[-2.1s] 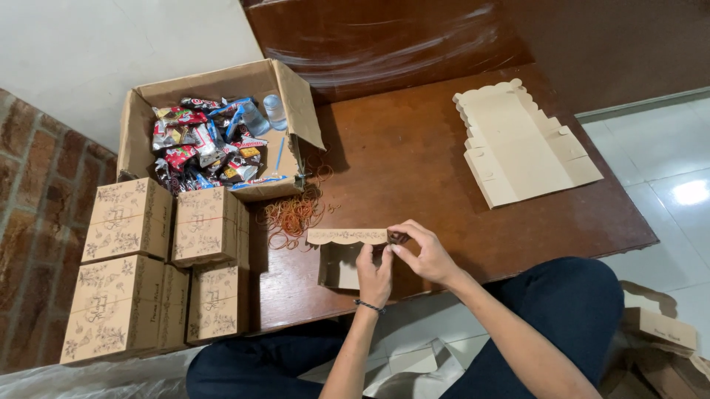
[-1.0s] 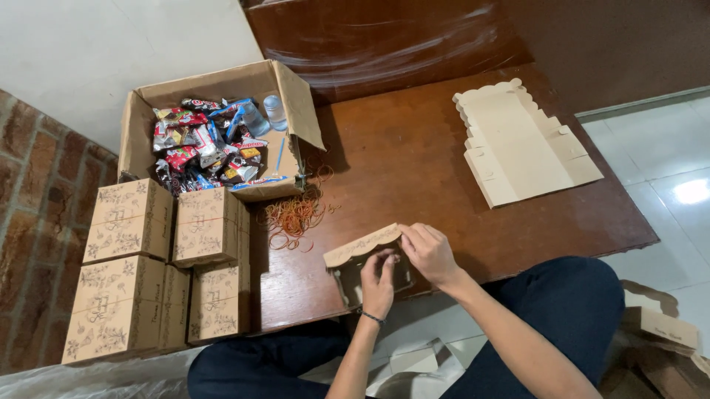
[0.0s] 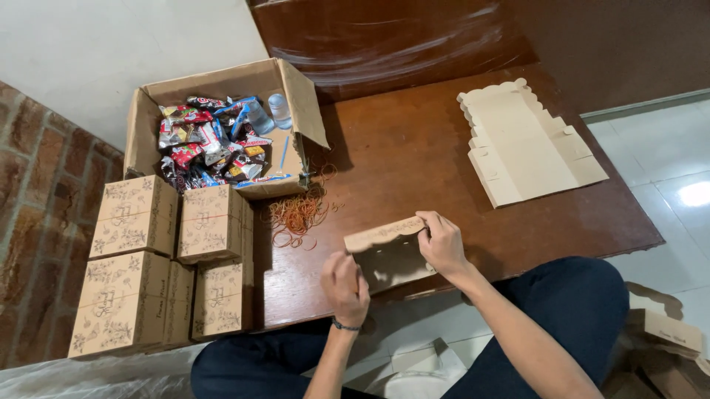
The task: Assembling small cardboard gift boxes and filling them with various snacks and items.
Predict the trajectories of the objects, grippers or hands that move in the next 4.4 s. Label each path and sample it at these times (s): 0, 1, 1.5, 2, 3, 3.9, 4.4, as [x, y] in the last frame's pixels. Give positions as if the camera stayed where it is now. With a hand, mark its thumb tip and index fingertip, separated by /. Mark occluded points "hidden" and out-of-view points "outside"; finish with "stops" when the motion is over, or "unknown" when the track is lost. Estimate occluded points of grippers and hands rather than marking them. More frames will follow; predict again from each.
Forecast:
small cardboard gift box with scalloped lid: [388, 255] [382, 242] [385, 247] [391, 244] stops
red and brown snack packet: [244, 167] [244, 167] [244, 167] [244, 167] [244, 167] [263, 153] [358, 228]
left hand: [358, 271]/[351, 256] [347, 231]/[339, 226] [357, 234]/[344, 225] [334, 231]/[319, 227] [280, 183]/[261, 181] [265, 169]/[242, 152] [347, 239]/[347, 232]
right hand: [425, 229]/[419, 215] [406, 235]/[412, 208] [405, 236]/[403, 224] [423, 221]/[439, 199] [431, 240]/[434, 223] [436, 240]/[437, 224] [437, 241]/[438, 224]

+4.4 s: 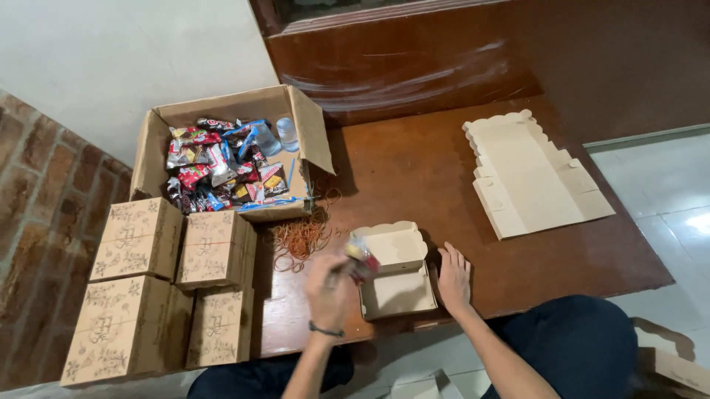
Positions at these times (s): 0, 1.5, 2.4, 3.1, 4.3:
red and brown snack packet: [359, 257] [388, 282] [380, 285] stops
left hand: [349, 267]/[348, 261] [411, 304]/[399, 292] [413, 305]/[394, 296] [415, 312]/[395, 291] [417, 314]/[392, 285]

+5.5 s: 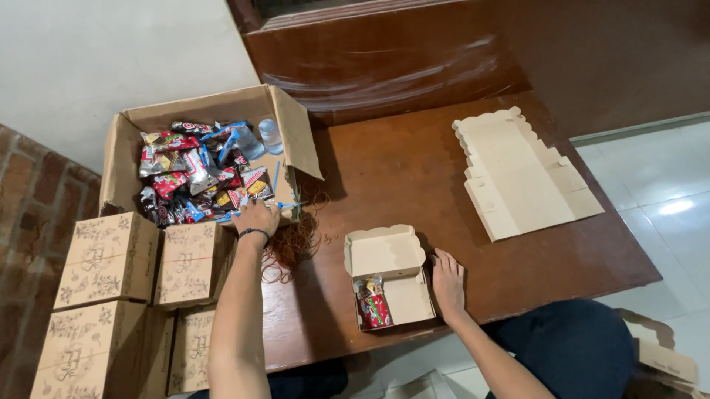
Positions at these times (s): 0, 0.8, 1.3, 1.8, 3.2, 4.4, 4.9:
sealed clear plastic water cup: [271, 136] [271, 136] [273, 141] [273, 145] [387, 319] [408, 296] [409, 299]
left hand: [274, 206]/[263, 207] [283, 154]/[273, 127] [281, 149]/[273, 132] [271, 161]/[269, 150] [396, 323]/[391, 299] [412, 305]/[396, 283] [417, 308]/[390, 278]

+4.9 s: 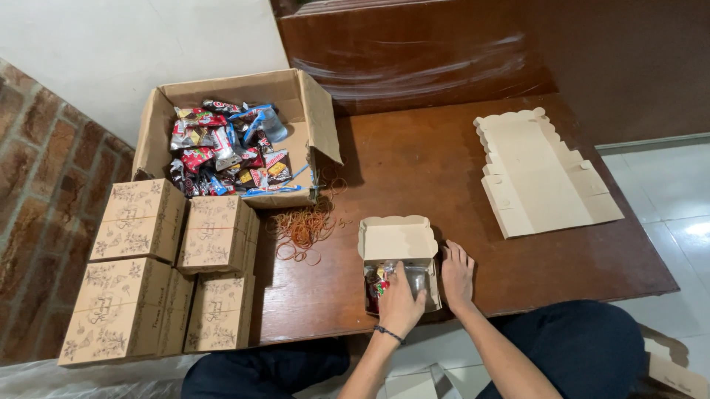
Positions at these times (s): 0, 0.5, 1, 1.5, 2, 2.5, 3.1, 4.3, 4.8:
long blue wrapped snack stick: [270, 192] [270, 192] [270, 192] [270, 192] [270, 192] [270, 192] [270, 192] [265, 190] [275, 178]
left hand: [421, 292]/[397, 262] [378, 317]/[348, 292] [385, 322]/[362, 293] [384, 325]/[362, 293] [374, 319]/[359, 288] [309, 232]/[310, 214] [291, 189]/[287, 193] [293, 191]/[279, 196] [282, 184]/[289, 167]

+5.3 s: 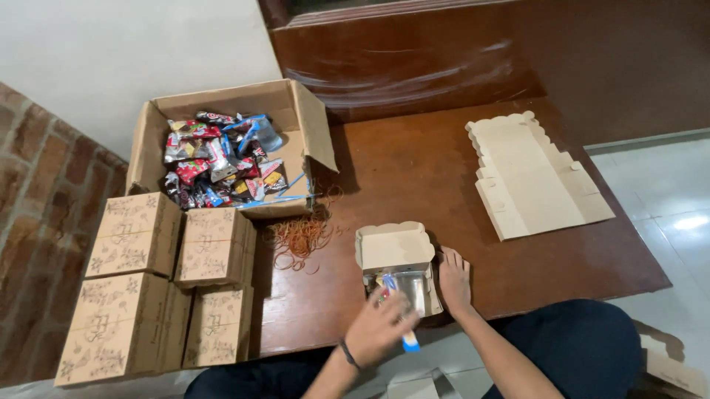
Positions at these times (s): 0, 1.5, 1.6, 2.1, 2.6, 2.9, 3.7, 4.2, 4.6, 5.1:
long blue wrapped snack stick: [401, 314] [386, 296] [387, 297] [387, 298] [390, 297] [389, 298] [384, 293] stops
left hand: [406, 325]/[417, 313] [388, 308]/[398, 300] [392, 305]/[397, 300] [389, 301]/[393, 302] [388, 303]/[393, 300] [403, 317]/[402, 305] [394, 309]/[392, 311] [396, 311]/[397, 306] [332, 227]/[330, 211] [303, 201]/[296, 190]

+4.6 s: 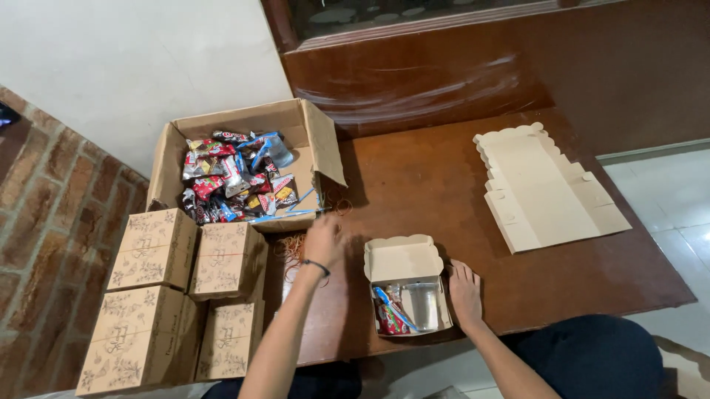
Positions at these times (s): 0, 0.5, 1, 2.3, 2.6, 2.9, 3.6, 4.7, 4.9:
thin blue straw: [302, 199] [302, 199] [302, 199] [311, 202] [306, 196] [303, 182] [415, 330] [421, 315] [423, 315]
left hand: [343, 238]/[340, 222] [314, 213]/[308, 201] [310, 208]/[303, 208] [309, 212]/[303, 215] [313, 208]/[300, 209] [297, 195]/[297, 193] [394, 323]/[402, 315] [400, 317]/[407, 303] [398, 317]/[406, 302]
right hand: [453, 277]/[450, 270] [449, 281]/[451, 265] [448, 280]/[449, 265] [448, 282]/[450, 267] [450, 284]/[451, 269] [448, 282]/[449, 267] [447, 284]/[448, 267] [441, 266]/[439, 260] [437, 268]/[433, 260]

